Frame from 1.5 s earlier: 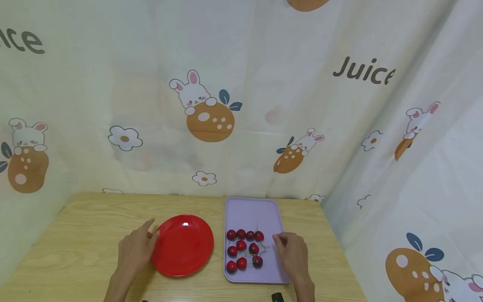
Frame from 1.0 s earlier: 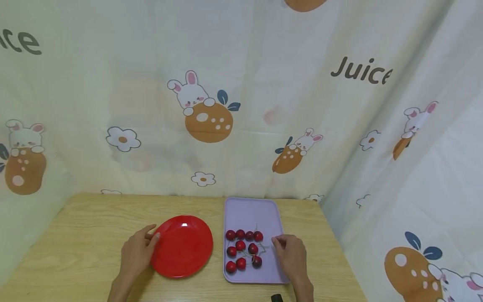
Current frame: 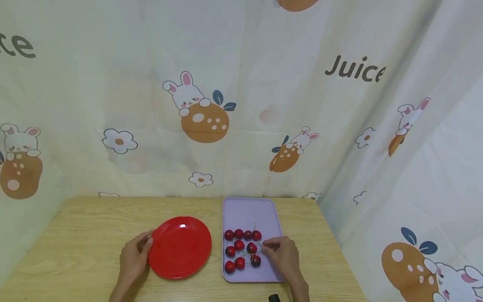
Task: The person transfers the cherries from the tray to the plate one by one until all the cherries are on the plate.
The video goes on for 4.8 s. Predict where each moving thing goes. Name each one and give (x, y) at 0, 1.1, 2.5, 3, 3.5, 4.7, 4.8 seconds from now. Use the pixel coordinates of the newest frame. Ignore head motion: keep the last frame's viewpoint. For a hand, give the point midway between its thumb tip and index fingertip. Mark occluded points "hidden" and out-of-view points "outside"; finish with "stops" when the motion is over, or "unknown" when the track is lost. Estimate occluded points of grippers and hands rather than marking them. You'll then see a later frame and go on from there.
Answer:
pair of red cherries joined by stems: (254, 254) (253, 256) (253, 253) (255, 250) (258, 245) (255, 240) (255, 240)
right hand: (269, 242) (267, 243) (270, 240) (272, 236) (275, 234) (274, 229) (274, 229)

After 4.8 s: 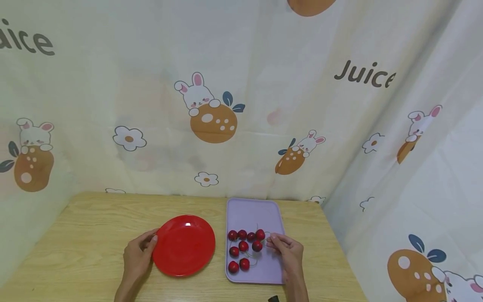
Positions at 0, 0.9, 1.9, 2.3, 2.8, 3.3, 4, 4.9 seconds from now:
pair of red cherries joined by stems: (259, 241) (253, 242) (249, 242) (247, 240) (244, 240) (241, 240) (232, 240) (223, 239)
right hand: (278, 231) (272, 232) (269, 231) (267, 231) (264, 231) (261, 231) (253, 231) (243, 228)

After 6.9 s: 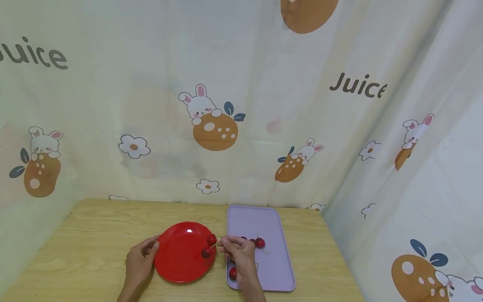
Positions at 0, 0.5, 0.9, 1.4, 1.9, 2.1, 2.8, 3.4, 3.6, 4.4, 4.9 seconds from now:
pair of red cherries joined by stems: (209, 246) (204, 248) (202, 249) (200, 246) (196, 248) (195, 249) (190, 251) (187, 252) stops
right hand: (230, 235) (226, 236) (223, 236) (221, 234) (218, 236) (217, 236) (212, 237) (209, 237) stops

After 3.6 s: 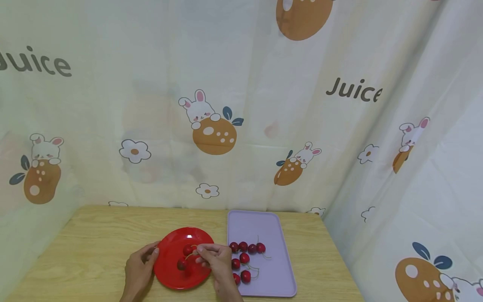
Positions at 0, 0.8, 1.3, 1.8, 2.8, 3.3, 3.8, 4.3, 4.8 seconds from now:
pair of red cherries joined by stems: (185, 258) (184, 258) (185, 259) (184, 258) (179, 257) (177, 257) (173, 258) (171, 259) (169, 261)
right hand: (207, 243) (207, 243) (207, 243) (205, 243) (201, 242) (199, 241) (194, 242) (191, 241) (190, 244)

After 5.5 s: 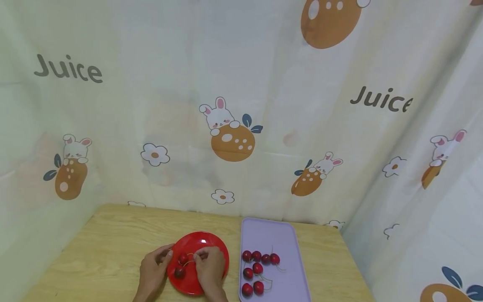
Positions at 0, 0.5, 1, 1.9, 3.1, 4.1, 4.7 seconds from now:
right hand: (204, 251) (206, 252) (213, 249) (242, 248) (289, 268) (277, 270) (276, 270)

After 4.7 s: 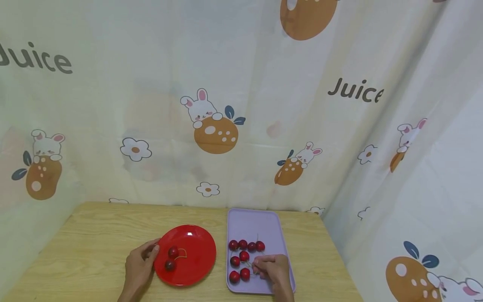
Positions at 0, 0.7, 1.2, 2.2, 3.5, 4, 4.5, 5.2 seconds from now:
pair of red cherries joined by stems: (244, 265) (250, 265) (254, 265) (259, 264) (251, 257) (247, 254) (244, 253) (236, 252)
right hand: (262, 257) (267, 257) (271, 256) (276, 256) (270, 251) (265, 246) (262, 246) (253, 245)

